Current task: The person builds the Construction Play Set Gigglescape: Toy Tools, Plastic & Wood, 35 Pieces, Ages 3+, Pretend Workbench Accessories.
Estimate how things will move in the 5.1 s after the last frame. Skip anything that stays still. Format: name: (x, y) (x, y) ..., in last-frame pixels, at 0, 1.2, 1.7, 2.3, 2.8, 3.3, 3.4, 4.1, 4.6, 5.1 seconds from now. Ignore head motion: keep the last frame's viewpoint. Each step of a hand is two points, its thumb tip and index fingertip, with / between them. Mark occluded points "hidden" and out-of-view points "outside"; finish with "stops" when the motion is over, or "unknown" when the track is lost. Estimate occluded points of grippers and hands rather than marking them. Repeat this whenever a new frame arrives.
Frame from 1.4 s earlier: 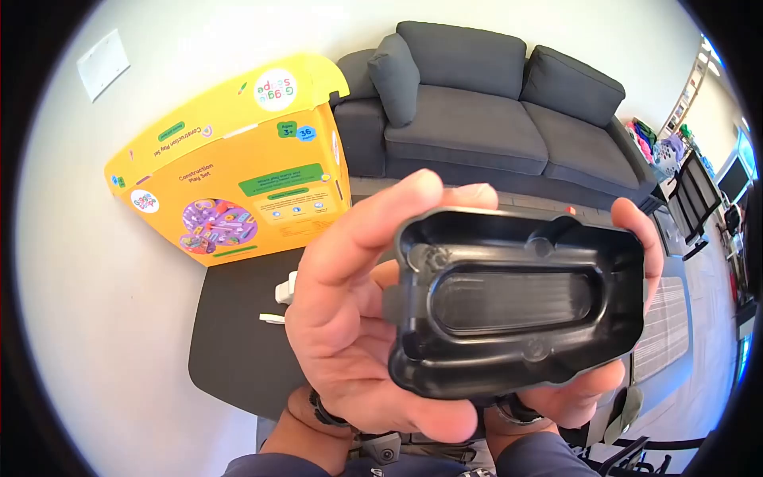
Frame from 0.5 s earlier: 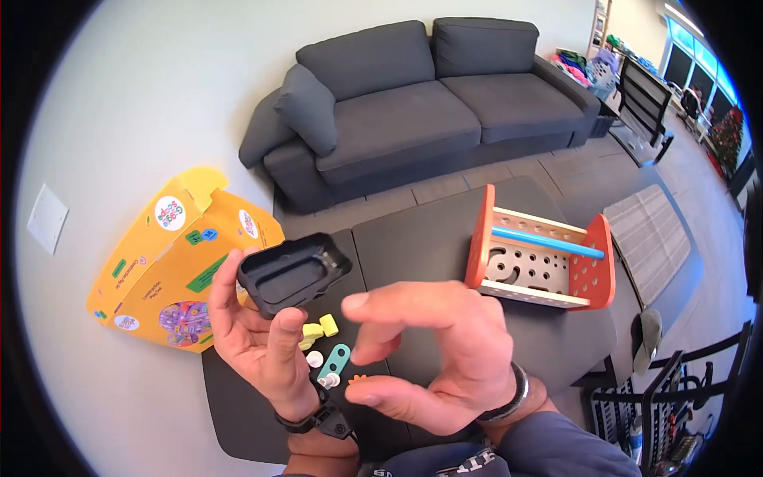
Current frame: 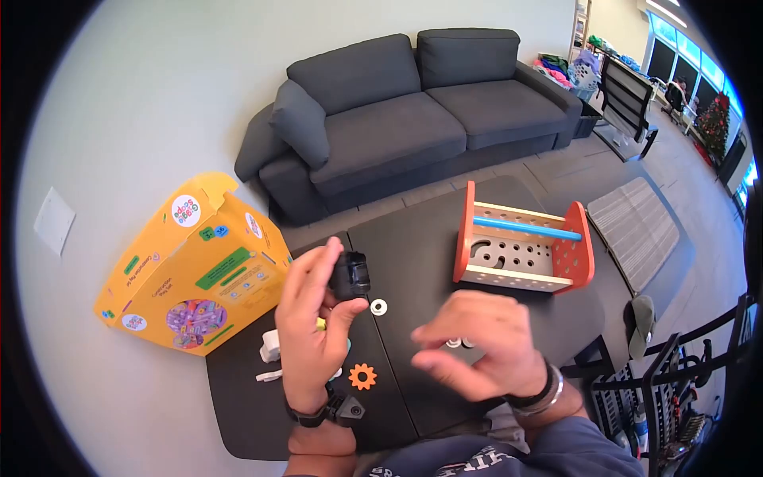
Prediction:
black plastic tray: (349, 275) hidden (365, 314) stops
wooden toolbox with red ends and blue handle: (521, 244) (526, 255) (513, 267) (513, 278) (520, 276) (532, 256) (530, 260) (552, 271) (564, 267) (563, 281)
left hand: (359, 298)/(336, 241) (409, 328)/(407, 299) (458, 339)/(455, 289) (467, 343)/(470, 298) (465, 348)/(467, 306) (470, 356)/(470, 313) (472, 363)/(471, 321) (479, 394)/(482, 377) (480, 400)/(481, 385) (472, 397)/(473, 382)
right hand: (413, 357)/(419, 334) (525, 292)/(532, 288) (519, 305)/(521, 301) (504, 322)/(507, 317) (523, 310)/(534, 309) (527, 305)/(534, 306) (522, 308)/(528, 310) (547, 293)/(541, 311) (593, 286)/(570, 311) (581, 293)/(561, 315)

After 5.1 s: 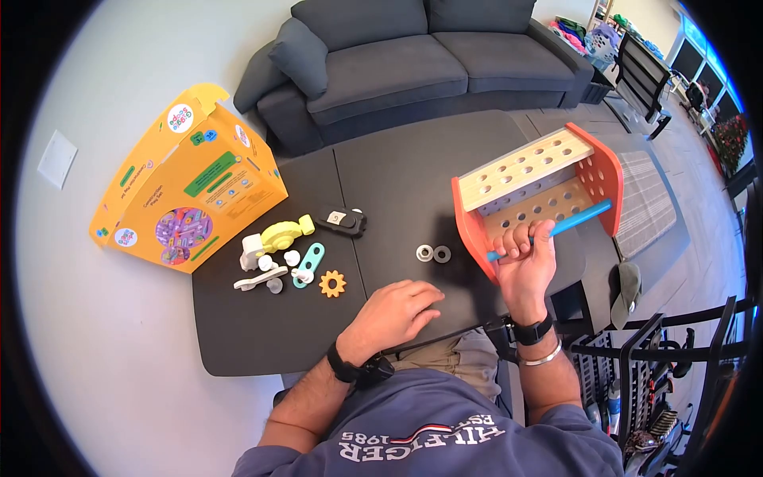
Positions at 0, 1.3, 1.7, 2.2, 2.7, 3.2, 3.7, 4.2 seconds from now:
wooden toolbox with red ends and blue handle: (536, 200) (494, 249) (479, 251) (473, 255) (460, 259) (469, 256) stops
gray toy nut: (442, 254) hidden (412, 262) (391, 256) (383, 260) stops
left hand: (436, 312)/(438, 297) (425, 313)/(431, 275) (413, 311)/(411, 273) (395, 304)/(384, 270) (386, 300)/(381, 271) (294, 267)/(288, 250) (289, 261)/(291, 243) (288, 258)/(289, 242)
right hand: (555, 216)/(533, 235) (486, 248)/(468, 234) (465, 290)/(472, 270) (444, 312)/(442, 302) (434, 318)/(430, 308) (448, 294)/(453, 288) (447, 291)/(455, 294) (450, 290)/(464, 298)

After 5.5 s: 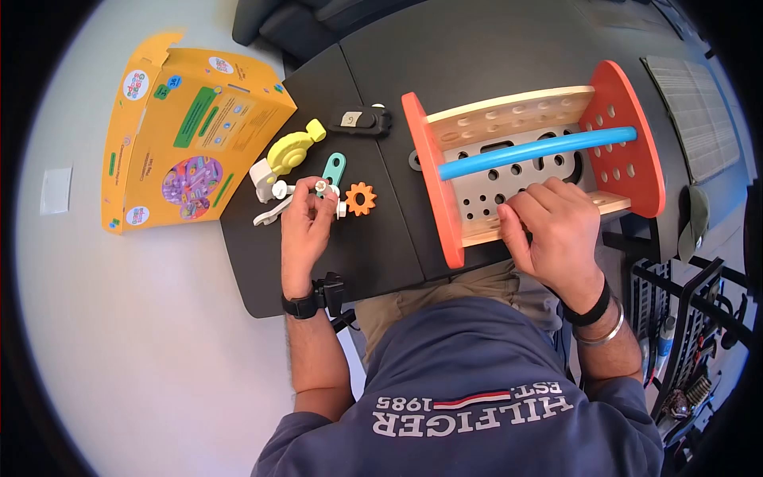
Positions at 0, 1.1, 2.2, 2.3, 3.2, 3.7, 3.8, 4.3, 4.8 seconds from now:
white toy bolt: (322, 187) (325, 203) (449, 208) (459, 208) (444, 214) stops
white toy nut: (419, 149) (419, 149) (419, 149) (419, 149) (419, 149) (419, 149) (419, 142) (422, 153) (400, 161)
left hand: (330, 190)/(324, 185) (322, 204)/(317, 196) (443, 217)/(431, 194) (441, 220)/(433, 194) (411, 204)/(404, 183) (420, 164)/(426, 149) (419, 162)/(423, 149) (418, 161)/(414, 148) (412, 163)/(400, 142)

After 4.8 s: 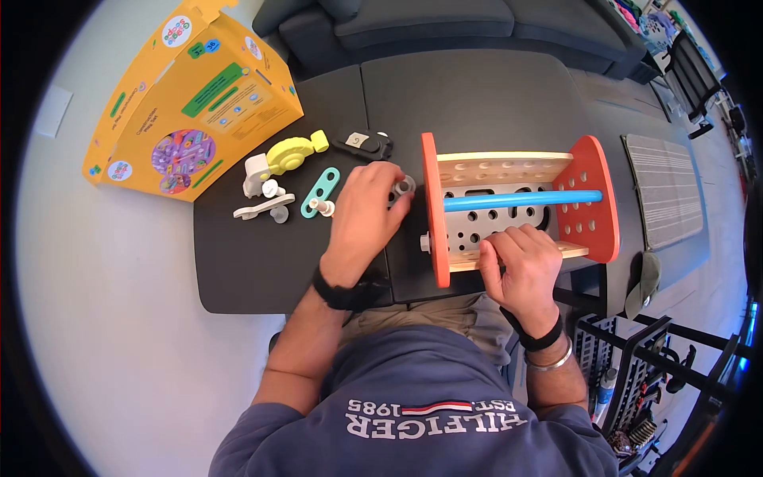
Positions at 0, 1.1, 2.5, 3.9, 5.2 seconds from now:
white toy nut: (402, 188) (495, 256) hidden hidden hidden
left hand: (404, 193)/(399, 172) (454, 259)/(411, 218) (432, 271)/(426, 198) (416, 200)/(424, 192) (409, 188)/(411, 173)
right hand: (483, 241)/(492, 248) (479, 261)/(497, 236) (450, 219)/(461, 196) (451, 206)/(455, 182) (457, 204)/(454, 186)

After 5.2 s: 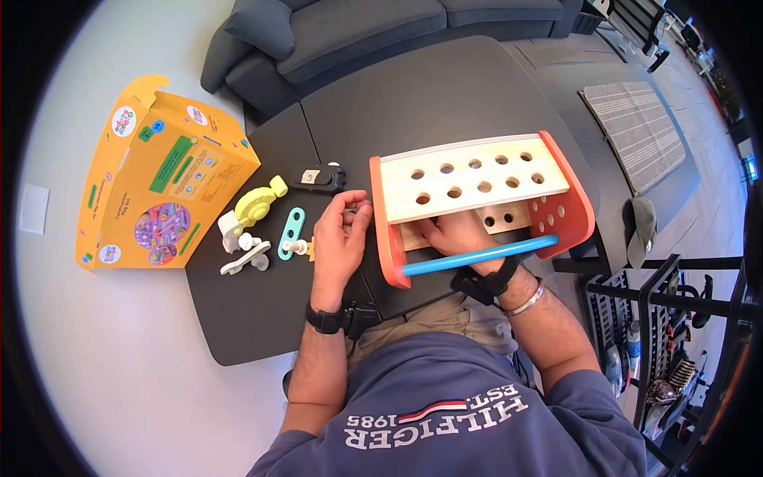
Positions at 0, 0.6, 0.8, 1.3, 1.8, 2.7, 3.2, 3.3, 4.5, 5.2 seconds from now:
wooden toolbox with red ends and blue handle: (479, 205) (478, 204) (478, 204) (475, 204) (472, 204) (452, 206) (450, 206) (450, 207) (471, 204) (476, 209)
left hand: (366, 208)/(365, 193) (370, 213)/(373, 200) (370, 207)/(373, 197) (374, 215)/(376, 200) (371, 220)/(373, 207) (368, 226)/(363, 206) (369, 224)/(363, 203) (370, 224)/(364, 203) (388, 227)/(378, 208) (390, 237)/(375, 203)
right hand: (415, 211)/(409, 195) (415, 211)/(408, 194) (414, 211)/(408, 194) (412, 215)/(408, 194) (406, 217)/(403, 194) (408, 220)/(405, 191) (406, 213)/(411, 193) (406, 213)/(411, 194) (408, 224)/(404, 197) (422, 324)/(407, 278)

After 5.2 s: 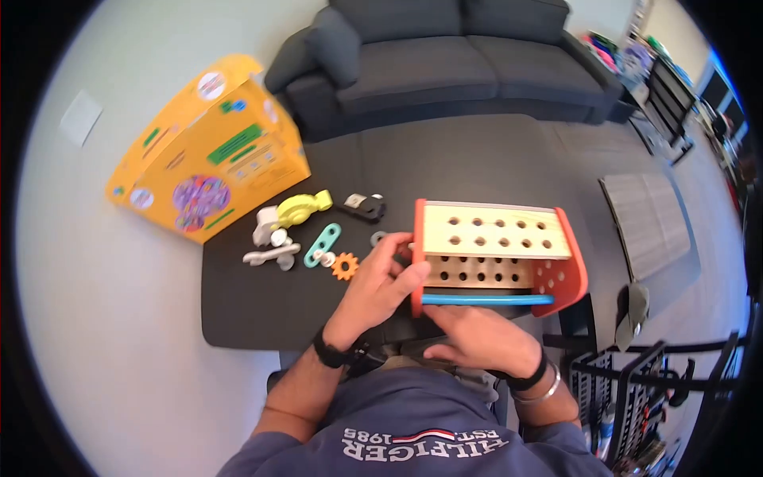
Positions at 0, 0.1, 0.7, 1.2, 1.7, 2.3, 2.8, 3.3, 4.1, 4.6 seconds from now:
white toy bolt: (324, 258) (324, 258) (329, 258) (319, 257) (334, 251) (336, 264) (340, 265) (339, 262) (473, 180) (483, 199)
orange toy gear: (345, 266) (345, 266) (345, 266) (345, 266) (345, 266) (345, 266) (347, 269) (345, 265) (473, 187) (483, 205)
left hand: (425, 263)/(414, 235) (418, 263)/(413, 247) (331, 263)/(327, 243) (326, 258)/(311, 255) (345, 254)/(337, 240) (347, 268)/(338, 252) (352, 278)/(339, 247) (347, 274)/(336, 242) (470, 195)/(483, 169) (485, 212)/(487, 189)
right hand: (428, 346)/(426, 303) (428, 326)/(428, 298) (430, 292)/(437, 287) (426, 295)/(436, 293) stops

